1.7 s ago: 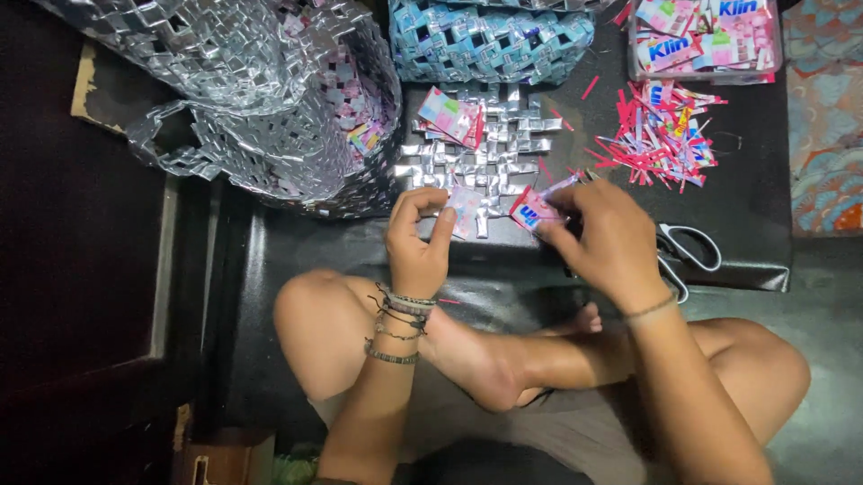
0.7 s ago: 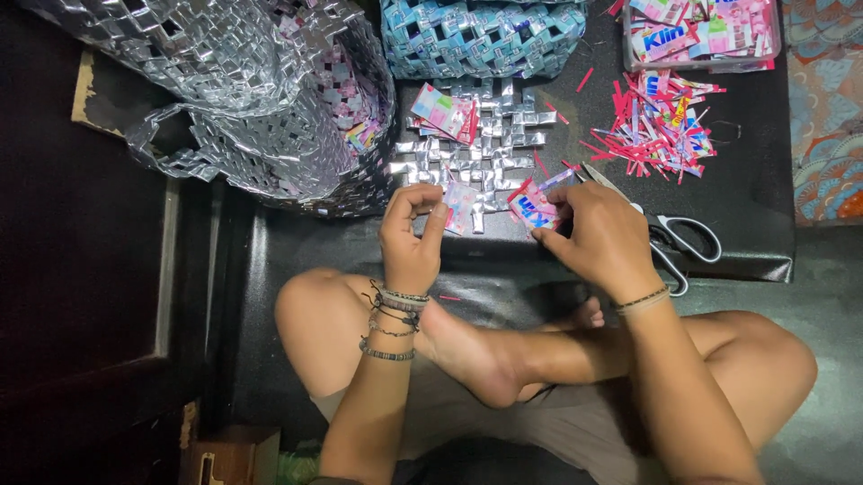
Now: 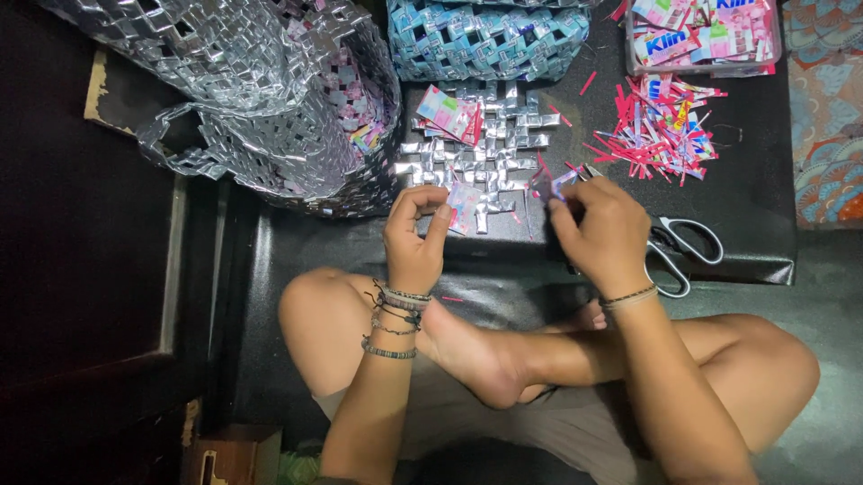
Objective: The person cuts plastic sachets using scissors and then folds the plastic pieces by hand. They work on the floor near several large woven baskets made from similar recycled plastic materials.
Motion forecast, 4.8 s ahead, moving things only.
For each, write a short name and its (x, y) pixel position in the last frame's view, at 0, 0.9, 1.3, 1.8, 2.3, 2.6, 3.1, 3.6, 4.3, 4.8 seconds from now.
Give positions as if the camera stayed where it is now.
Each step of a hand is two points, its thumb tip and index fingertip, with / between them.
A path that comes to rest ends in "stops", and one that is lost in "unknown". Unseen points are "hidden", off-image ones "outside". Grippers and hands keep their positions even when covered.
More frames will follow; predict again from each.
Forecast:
pink sachet piece with blue Klin logo: (538, 202) (502, 225) (466, 223) (414, 219) (401, 212) (407, 223) (435, 233) (468, 250) (500, 247) (507, 244)
pink sachet piece with green and blue patches: (462, 206) (462, 206) (462, 206) (462, 206) (448, 213) (443, 224) (536, 192) (562, 189) (544, 243) (521, 241)
left hand: (447, 203)/(445, 198) (494, 225)/(490, 213) (447, 227)/(443, 221) (400, 229)/(393, 225) (394, 240)/(394, 235) (402, 238)/(402, 242) (432, 237)/(423, 227) (459, 240)/(456, 249) (482, 240)/(476, 249) (501, 252)/(498, 247)
right hand: (557, 208)/(565, 204) (516, 246)/(519, 243) (587, 198)/(575, 182) (548, 207)/(544, 191) (451, 245)/(450, 205) (457, 237)/(451, 227) (542, 202)/(541, 204) (586, 183)/(589, 180) (557, 246)/(546, 254) (525, 254)/(544, 230)

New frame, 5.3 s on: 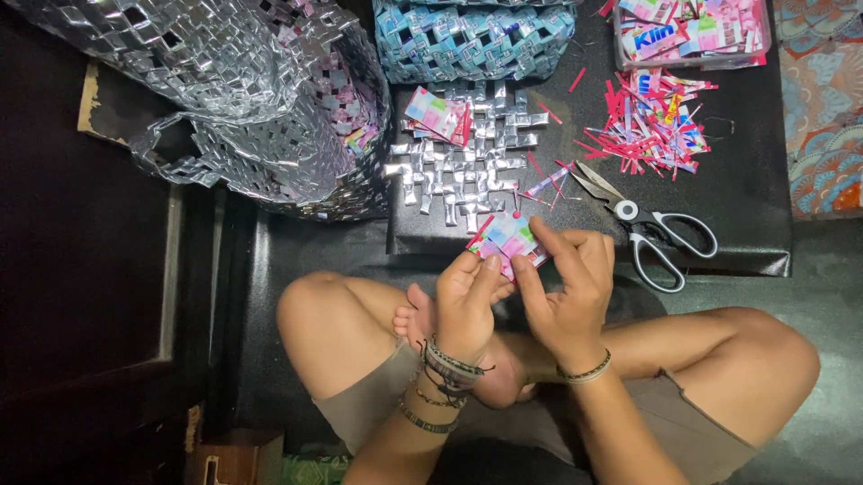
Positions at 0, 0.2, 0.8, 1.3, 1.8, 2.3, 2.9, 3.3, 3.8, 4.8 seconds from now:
pink sachet piece with blue Klin logo: (502, 244) (505, 246) (508, 245) (507, 246) (509, 248) (511, 253) (507, 247) (503, 248) (502, 249) (528, 274)
pink sachet piece with green and blue patches: (511, 238) (512, 241) (514, 242) (512, 243) (513, 245) (516, 252) (511, 246) (506, 247) (505, 248) (531, 273)
left hand: (496, 254)/(502, 265) (498, 253)/(504, 271) (498, 252)/(500, 279) (497, 255)/(505, 280) (494, 258)/(506, 279) (491, 251)/(512, 244) (497, 263)/(502, 234) (498, 267)/(498, 237) (496, 269)/(500, 241) (513, 274)/(512, 258)
right hand: (514, 253)/(532, 217) (514, 256)/(530, 219) (511, 256)/(536, 219) (504, 257)/(530, 223) (506, 258)/(529, 224) (551, 263)/(553, 222) (523, 263)/(536, 229) (515, 264)/(530, 230) (514, 267)/(527, 232) (566, 274)/(572, 263)

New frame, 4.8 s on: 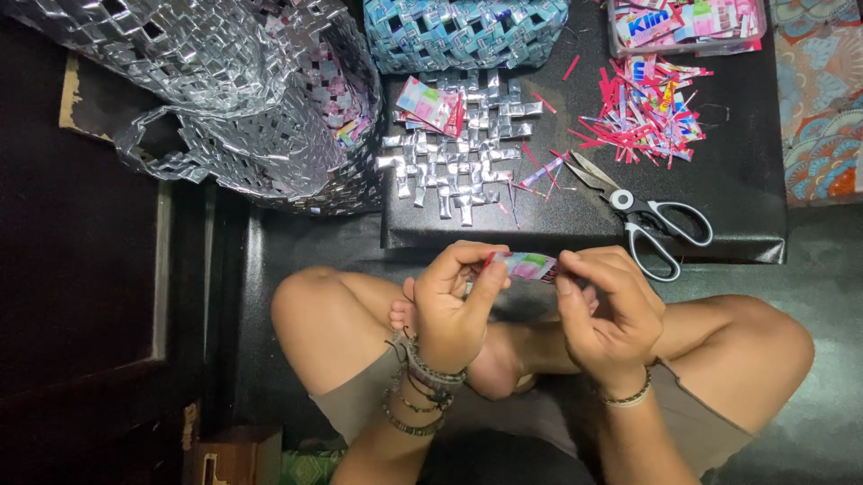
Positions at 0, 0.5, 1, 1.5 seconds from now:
pink sachet piece with blue Klin logo: (520, 267) (522, 277) (531, 281) (532, 278)
pink sachet piece with green and blue patches: (523, 265) (524, 276) (533, 280) (532, 276)
left hand: (506, 267)/(504, 251) (519, 276)/(517, 244) (523, 282)/(522, 261) (517, 277)/(508, 233)

